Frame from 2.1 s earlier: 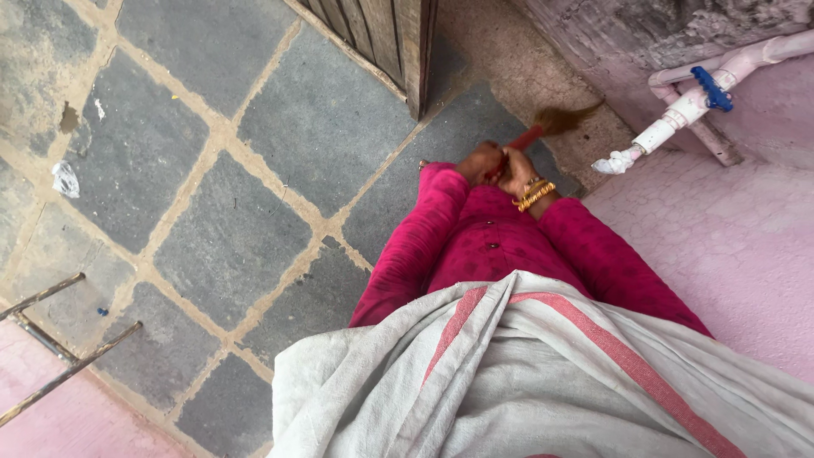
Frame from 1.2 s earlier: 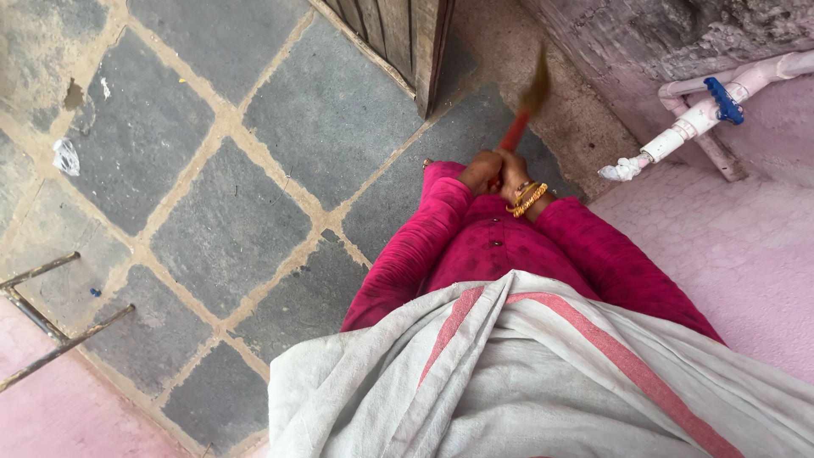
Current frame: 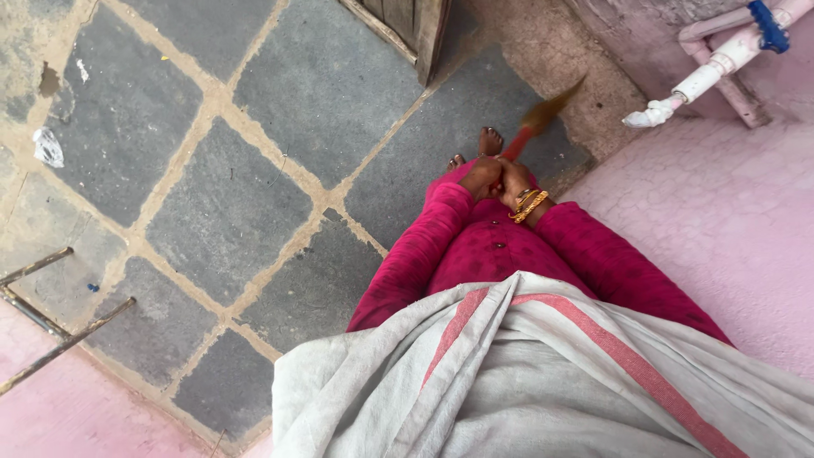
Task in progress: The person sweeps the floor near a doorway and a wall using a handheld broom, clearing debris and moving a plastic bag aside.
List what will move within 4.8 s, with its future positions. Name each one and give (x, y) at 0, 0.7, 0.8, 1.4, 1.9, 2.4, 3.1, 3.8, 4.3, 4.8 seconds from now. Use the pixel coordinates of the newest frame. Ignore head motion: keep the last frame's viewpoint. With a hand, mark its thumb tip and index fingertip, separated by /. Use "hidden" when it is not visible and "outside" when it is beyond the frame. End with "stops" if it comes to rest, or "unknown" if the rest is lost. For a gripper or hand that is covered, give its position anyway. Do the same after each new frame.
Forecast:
grass broom with red handle: (527, 132) (500, 93) (505, 116) (460, 75) (491, 128) (469, 107) (465, 116) (430, 130) (510, 105) (469, 119)
left hand: (505, 156)/(508, 173) (489, 155)/(496, 156) (490, 158)/(498, 167) (479, 138)/(470, 141) (481, 166)/(477, 174) (483, 164)/(468, 151) (493, 153)/(496, 153) (497, 138)/(506, 142) (506, 140)/(507, 137) (488, 151)/(505, 156)
right hand: (497, 153)/(497, 157) (484, 148)/(483, 143) (482, 150)/(482, 148) (468, 129)/(465, 131) (472, 154)/(466, 163) (475, 147)/(469, 148) (479, 149)/(477, 145) (479, 139)/(473, 148) (503, 141)/(505, 145) (481, 151)/(483, 153)

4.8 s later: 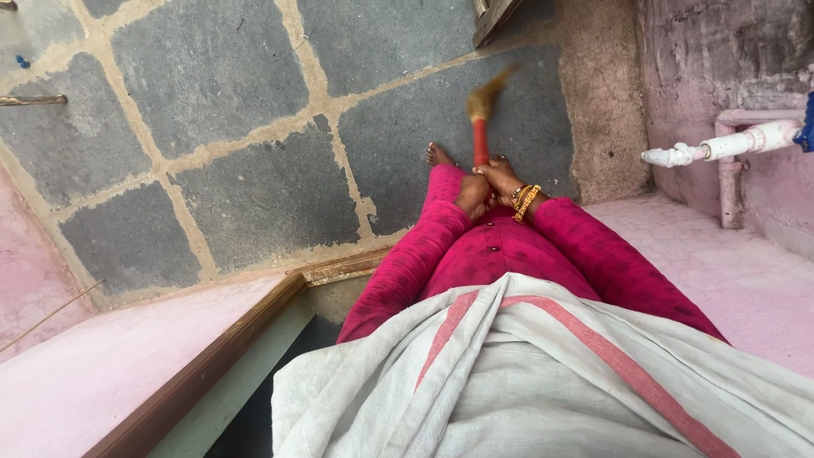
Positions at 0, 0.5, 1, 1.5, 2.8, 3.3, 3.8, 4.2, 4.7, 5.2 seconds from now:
grass broom with red handle: (480, 129) (454, 108) (458, 127) (453, 105) (515, 88) (516, 60) (531, 74) (509, 58) (523, 67) (526, 49)
left hand: (481, 167)/(494, 179) (471, 162)/(477, 167) (464, 159)/(476, 166) (474, 160)/(478, 161) (531, 120)/(542, 124) (527, 123)/(531, 120) (539, 119)/(546, 123) (537, 124)/(546, 128) (541, 105)/(547, 109) (532, 109)/(542, 111)
right hand: (475, 165)/(476, 167) (468, 159)/(466, 149) (463, 161)/(461, 167) (471, 155)/(467, 148) (516, 118)/(515, 123) (520, 112)/(528, 101) (522, 115)/(525, 104) (525, 116)/(535, 94) (525, 101)/(529, 95) (524, 102)/(537, 85)

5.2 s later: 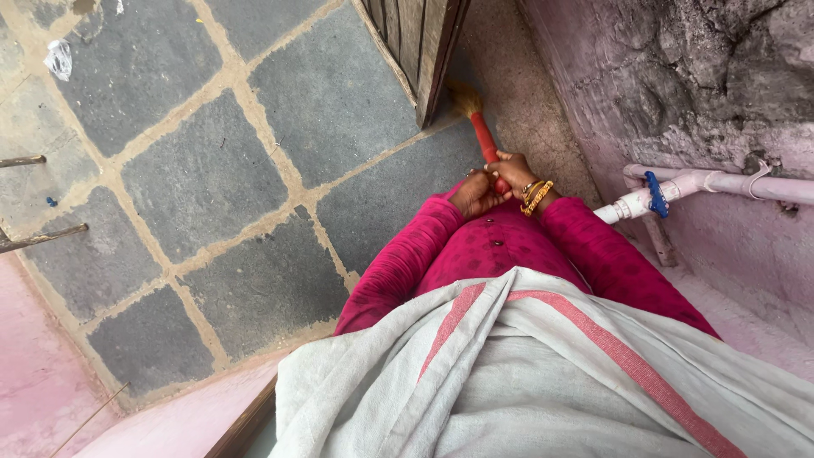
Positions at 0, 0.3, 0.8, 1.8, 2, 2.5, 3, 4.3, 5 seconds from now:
grass broom with red handle: (480, 125) (480, 96) (467, 131) (469, 124) (471, 111) (462, 100) (468, 123) (467, 112) (462, 131)
left hand: (496, 173)/(505, 173) (497, 172)/(508, 174) (503, 168)/(509, 171) (496, 154)/(505, 158) (494, 148)/(504, 152) (501, 148)/(508, 155) (499, 145)/(511, 149) (488, 146)/(499, 151) (493, 143)/(503, 154)
right hand: (488, 167)/(496, 152) (487, 166)/(499, 142) (486, 163)/(485, 154) (485, 149)/(483, 152) (487, 144)/(491, 137) (487, 146)/(489, 132) (490, 143)/(489, 145) (477, 136)/(476, 135) (484, 137)/(482, 141)

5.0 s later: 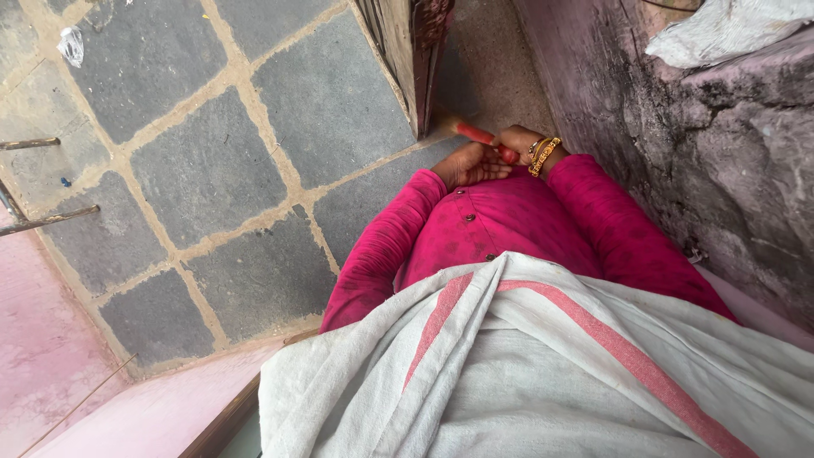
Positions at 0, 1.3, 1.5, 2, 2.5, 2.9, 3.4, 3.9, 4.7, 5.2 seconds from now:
grass broom with red handle: (468, 131) (469, 76) (472, 116) (485, 110) (481, 84) (490, 91) (470, 89) (497, 128) (469, 64) (486, 122)
left hand: (498, 144)/(508, 156) (509, 148)/(518, 148) (512, 149)/(524, 150) (503, 134)/(511, 139) (522, 113)/(534, 137) (525, 89)/(544, 109) (484, 124)/(489, 145) (471, 122)/(480, 141) (462, 135)/(478, 130) (479, 140)/(484, 154)
right hand: (490, 138)/(488, 142) (499, 134)/(504, 106) (502, 132)/(500, 134) (517, 116)/(516, 123) (522, 118)/(518, 108) (527, 103)/(520, 110) (483, 137)/(480, 140) (472, 132)/(463, 140) (467, 139)/(465, 140) (469, 145)/(464, 149)

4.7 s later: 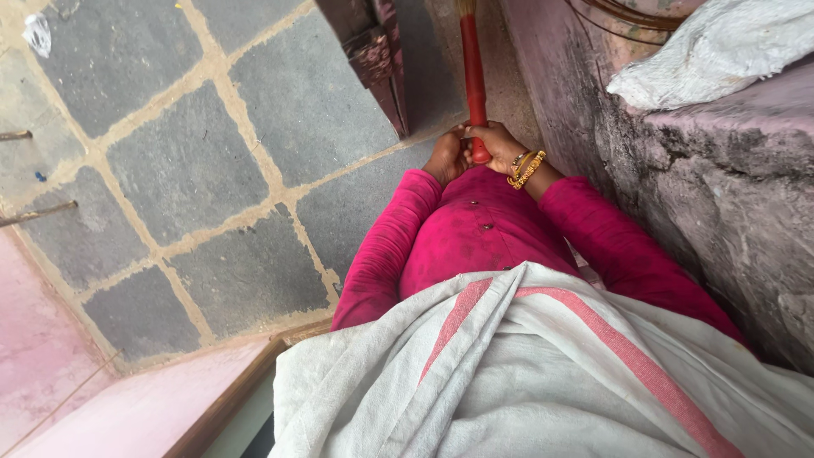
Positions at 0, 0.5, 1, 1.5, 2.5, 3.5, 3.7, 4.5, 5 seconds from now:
grass broom with red handle: (472, 53) (487, 114) (454, 65) (470, 108) (435, 90) (428, 63) (435, 105) (467, 48) (475, 61)
left hand: (462, 126)/(477, 122) (481, 133)/(484, 147) (474, 137)/(457, 123) (458, 136)/(470, 138) (457, 134)/(454, 124) (470, 138)/(471, 114) (474, 138)/(481, 125) (478, 120)/(480, 118) (453, 101)/(477, 107)
right hand: (467, 131)/(464, 132) (468, 137)/(463, 141) (459, 132)/(456, 132) (455, 148)/(453, 150) (455, 144)/(455, 142) (471, 128)/(466, 97) (476, 134)/(469, 120) (476, 123)/(476, 115) (469, 111)/(466, 112)

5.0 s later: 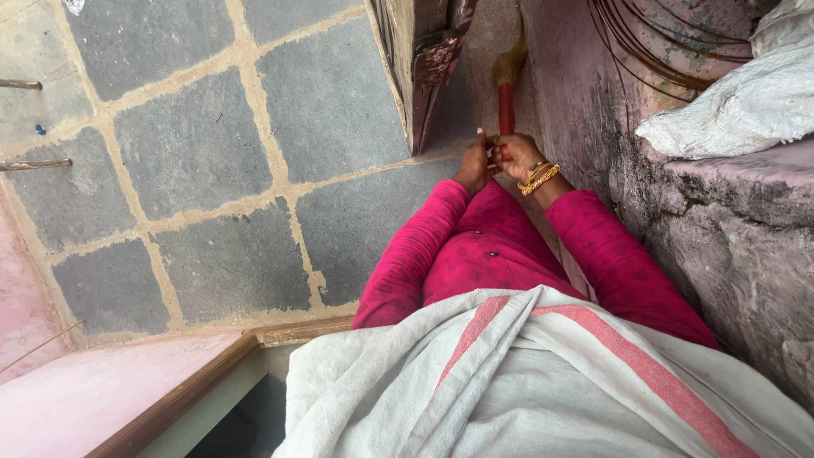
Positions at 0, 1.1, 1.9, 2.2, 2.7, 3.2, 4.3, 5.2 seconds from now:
grass broom with red handle: (506, 95) (497, 68) (505, 78) (508, 90) (520, 95) (509, 70) (512, 52) (502, 47)
left hand: (480, 130)/(502, 138) (495, 144)/(502, 149) (504, 140)/(511, 146) (511, 141)/(515, 145) (512, 146)/(512, 135) (513, 149)/(517, 134) (506, 143)/(510, 132) (507, 106)/(501, 96)
right hand: (494, 142)/(491, 142) (497, 147)/(498, 139) (504, 137)/(503, 139) (507, 135)/(505, 135) (507, 132)/(502, 133) (514, 137)/(510, 129) (509, 134)/(508, 125) (502, 99)/(493, 97)

